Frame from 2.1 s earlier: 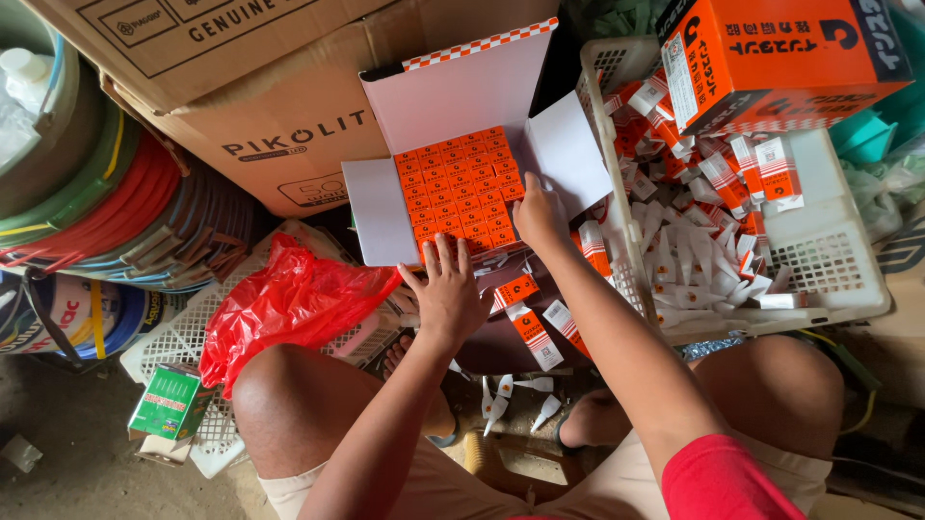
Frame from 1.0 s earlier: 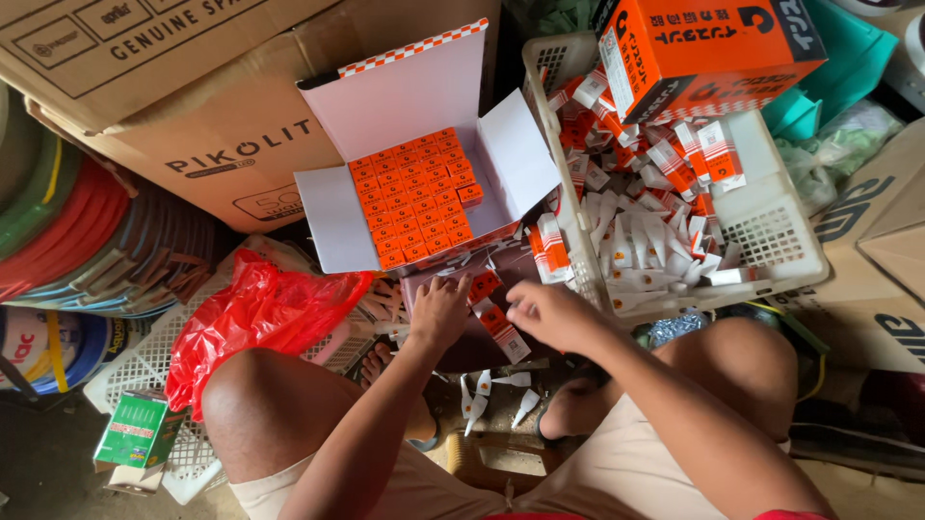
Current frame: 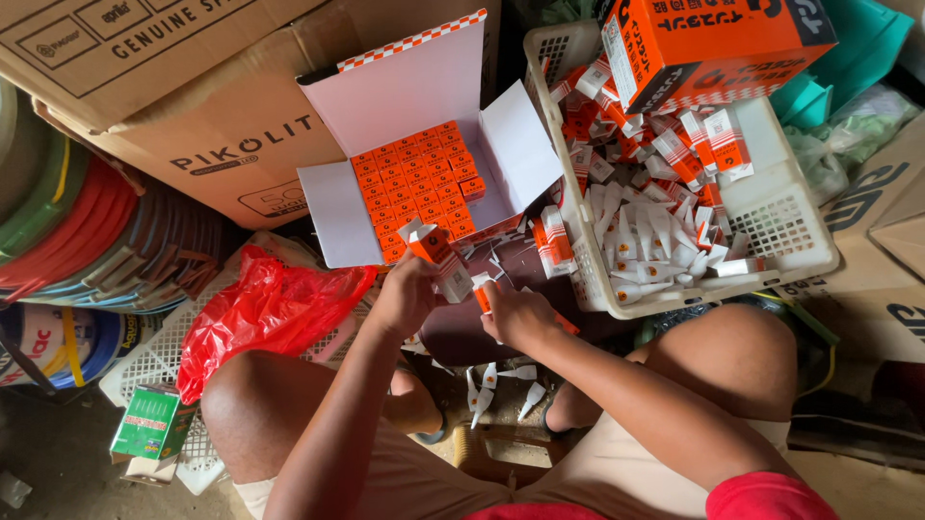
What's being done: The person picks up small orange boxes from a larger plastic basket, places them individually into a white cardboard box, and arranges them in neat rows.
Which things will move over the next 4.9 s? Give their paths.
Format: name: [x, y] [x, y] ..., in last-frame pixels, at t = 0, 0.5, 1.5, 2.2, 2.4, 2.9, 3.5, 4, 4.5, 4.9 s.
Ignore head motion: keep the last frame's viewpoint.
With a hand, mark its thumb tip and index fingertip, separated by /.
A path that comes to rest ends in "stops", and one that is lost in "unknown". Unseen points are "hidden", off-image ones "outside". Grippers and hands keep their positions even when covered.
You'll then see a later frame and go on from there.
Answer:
small orange glue box: [438, 257] [448, 252] [511, 238] [502, 247] [502, 250] [499, 255] [502, 258] [497, 266] [479, 258] [452, 246]
white glue tube: hidden hidden hidden [605, 203] [537, 261] [533, 244] [536, 251] [518, 260] hidden hidden
left hand: [438, 268]/[446, 236] [451, 247]/[451, 241] [533, 261]/[508, 222] [516, 271]/[505, 218] [517, 276]/[509, 218] [506, 273]/[500, 232] [499, 273]/[501, 235] [492, 281]/[498, 242] [482, 276]/[482, 234] [454, 267]/[446, 224]
right hand: [488, 315]/[494, 294] [483, 302]/[492, 288] [651, 269]/[649, 259] [600, 227]/[600, 233] [537, 268]/[520, 255] [533, 250]/[528, 234] [535, 258]/[536, 242] [518, 259]/[516, 249] [510, 247]/[503, 244] [505, 276]/[504, 274]

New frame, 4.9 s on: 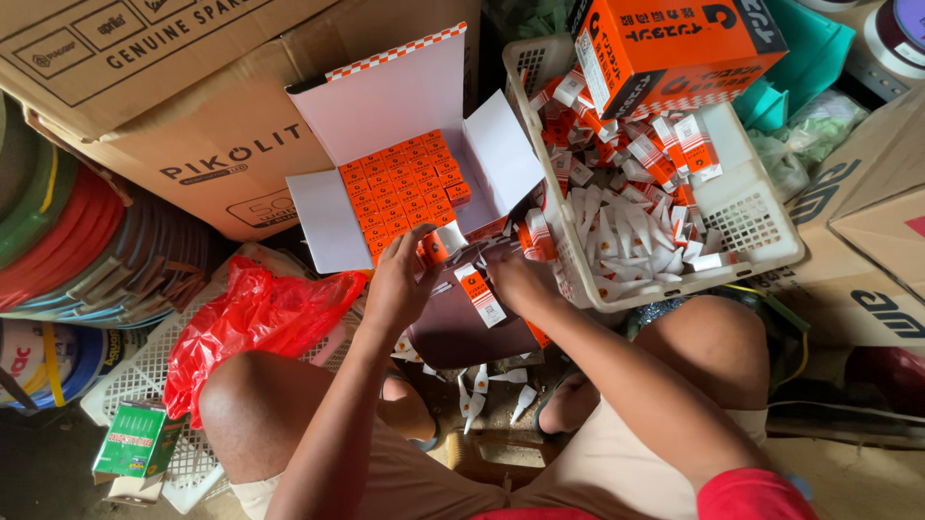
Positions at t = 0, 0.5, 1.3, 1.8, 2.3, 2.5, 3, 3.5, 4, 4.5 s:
small orange glue box: [438, 246] [432, 254] [438, 253] [460, 269] [464, 258] [464, 261] [461, 259] [458, 261] [463, 261] [454, 256]
thin white nozzle tip: hidden [482, 260] [471, 237] [475, 251] hidden hidden hidden hidden hidden hidden
left hand: [440, 266]/[432, 224] [434, 275]/[427, 232] [442, 269]/[440, 229] [482, 286]/[471, 246] [478, 282]/[461, 234] [479, 283]/[460, 242] [478, 278]/[465, 237] [475, 280]/[457, 238] [480, 279]/[460, 236] [473, 275]/[448, 237]
right hand: [491, 276]/[489, 275] [493, 284]/[491, 283] [481, 243]/[480, 234] [479, 252]/[476, 246] [491, 263]/[478, 239] [483, 259]/[482, 228] [482, 247]/[473, 231] [473, 257]/[467, 239] [477, 250]/[468, 239] [464, 258]/[450, 237]

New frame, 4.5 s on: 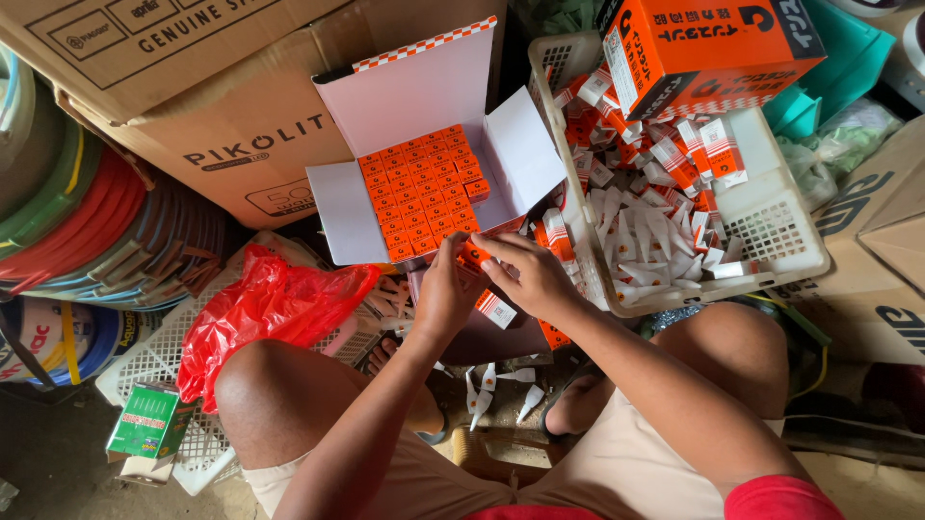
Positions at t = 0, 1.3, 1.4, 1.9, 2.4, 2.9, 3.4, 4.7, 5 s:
small orange glue box: [473, 254] [499, 195] [490, 197] [477, 199] [473, 197] [481, 199] stops
small orange glue box: [493, 306] [493, 306] [493, 306] [493, 306] [493, 306] [493, 306] [480, 291] [490, 268] [492, 273]
left hand: [490, 274]/[467, 235] [448, 276]/[421, 234] [449, 278]/[421, 234] [449, 283]/[420, 236] [445, 282]/[421, 236] [424, 260]/[419, 242] [461, 279]/[454, 276] [481, 256]/[503, 237] [488, 257]/[506, 230]
right hand: [483, 257]/[470, 235] [505, 205]/[502, 189] [494, 207]/[493, 191] [480, 212]/[485, 175] [487, 210]/[485, 169] [468, 254]/[476, 254] [483, 306]/[501, 292] [508, 252]/[503, 249] [507, 250]/[504, 246]

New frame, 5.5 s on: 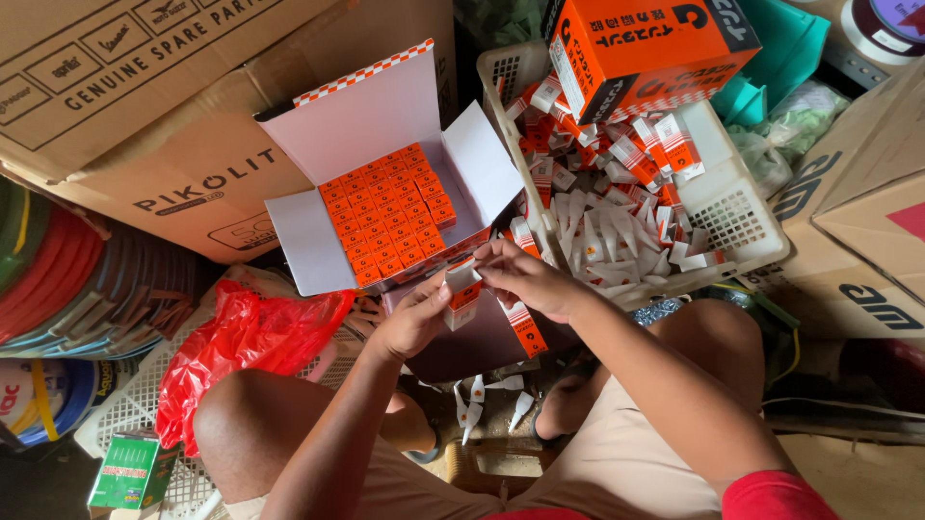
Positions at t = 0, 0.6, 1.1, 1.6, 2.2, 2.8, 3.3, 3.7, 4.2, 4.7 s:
small orange glue box: [462, 296] [455, 290] [441, 285] [452, 292] [466, 312] [407, 266] [419, 273] [420, 280] [435, 294] [449, 300]
white glue tube: hidden hidden hidden [562, 186] [485, 269] hidden hidden hidden hidden hidden
thin white nozzle tip: hidden hidden hidden hidden hidden [468, 277] [474, 278] [452, 271] [464, 241] hidden
left hand: [450, 289]/[471, 259] [436, 273]/[463, 254] [411, 259]/[462, 268] [422, 258]/[476, 286] [453, 275]/[489, 309] [383, 244]/[423, 252] [391, 250]/[440, 263] [395, 257]/[444, 271] [424, 274]/[440, 300] [460, 273]/[457, 321]
right hand: [483, 272]/[476, 260] [578, 228]/[580, 209] [587, 231]/[578, 216] [555, 204]/[554, 189] [481, 279]/[479, 261] [478, 280]/[486, 280] [492, 284]/[495, 282] [470, 285]/[473, 282] [491, 246]/[490, 237] [491, 270]/[494, 267]

